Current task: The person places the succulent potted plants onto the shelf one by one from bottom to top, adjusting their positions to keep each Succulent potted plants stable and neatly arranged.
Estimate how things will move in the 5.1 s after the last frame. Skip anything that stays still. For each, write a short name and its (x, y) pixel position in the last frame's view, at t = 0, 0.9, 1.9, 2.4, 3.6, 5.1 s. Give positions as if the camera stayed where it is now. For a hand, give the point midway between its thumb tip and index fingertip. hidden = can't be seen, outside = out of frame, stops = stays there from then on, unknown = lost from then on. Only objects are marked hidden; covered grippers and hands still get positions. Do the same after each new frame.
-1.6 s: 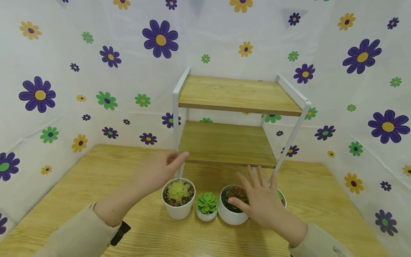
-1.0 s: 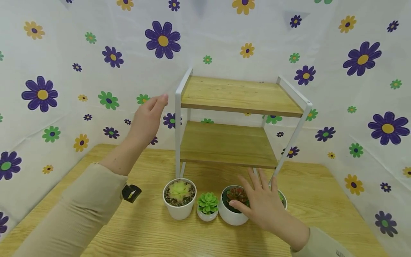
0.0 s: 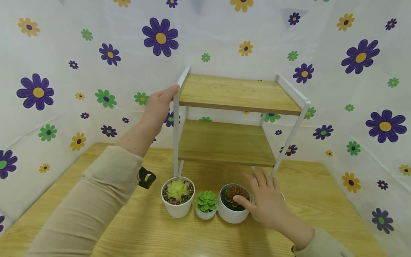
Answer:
green succulent in tall white pot: (276, 200) (276, 200) (265, 206) (254, 182) (205, 133) (207, 132)
right hand: (230, 181) (264, 179) (261, 194) (254, 170) (202, 124) (239, 176)

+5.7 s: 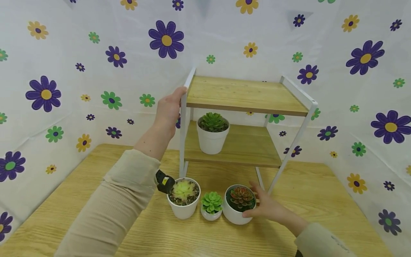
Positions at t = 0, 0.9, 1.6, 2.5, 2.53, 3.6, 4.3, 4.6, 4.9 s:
reddish succulent in round white pot: (240, 204) (242, 203) (253, 194) (256, 143) stops
right hand: (236, 192) (236, 195) (247, 184) (250, 137) (250, 136) (253, 140) (249, 166) (241, 179) (227, 196)

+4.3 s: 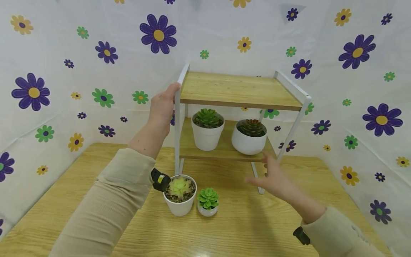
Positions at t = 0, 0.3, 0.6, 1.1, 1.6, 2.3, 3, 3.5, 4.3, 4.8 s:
green succulent in small ribbed pot: (208, 202) (208, 202) (208, 202) (208, 202) (208, 201) (223, 198) (251, 159) (277, 104) (270, 82) (268, 81)
right hand: (244, 162) (236, 175) (223, 192) (208, 196) (202, 195) (214, 193) (241, 155) (262, 105) (259, 82) (263, 77)

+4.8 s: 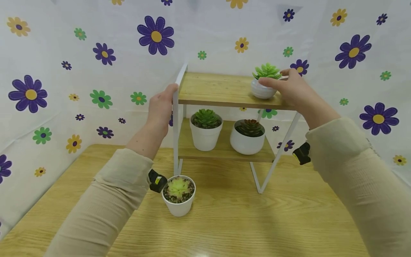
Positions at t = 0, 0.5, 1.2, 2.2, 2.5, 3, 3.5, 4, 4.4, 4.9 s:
pale yellow succulent in white pot: (179, 196) (179, 196) (179, 196) (179, 195) (178, 195) (188, 198) (203, 201) (212, 194) (224, 172) (235, 135)
right hand: (261, 77) (267, 91) (214, 173) (181, 187) (178, 187) (186, 191) (200, 193) (209, 185) (219, 164) (231, 127)

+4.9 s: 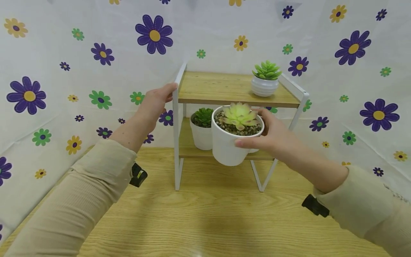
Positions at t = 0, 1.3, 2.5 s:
pale yellow succulent in white pot: (236, 133) (216, 67) (211, 67)
right hand: (232, 126) (211, 60) (208, 68)

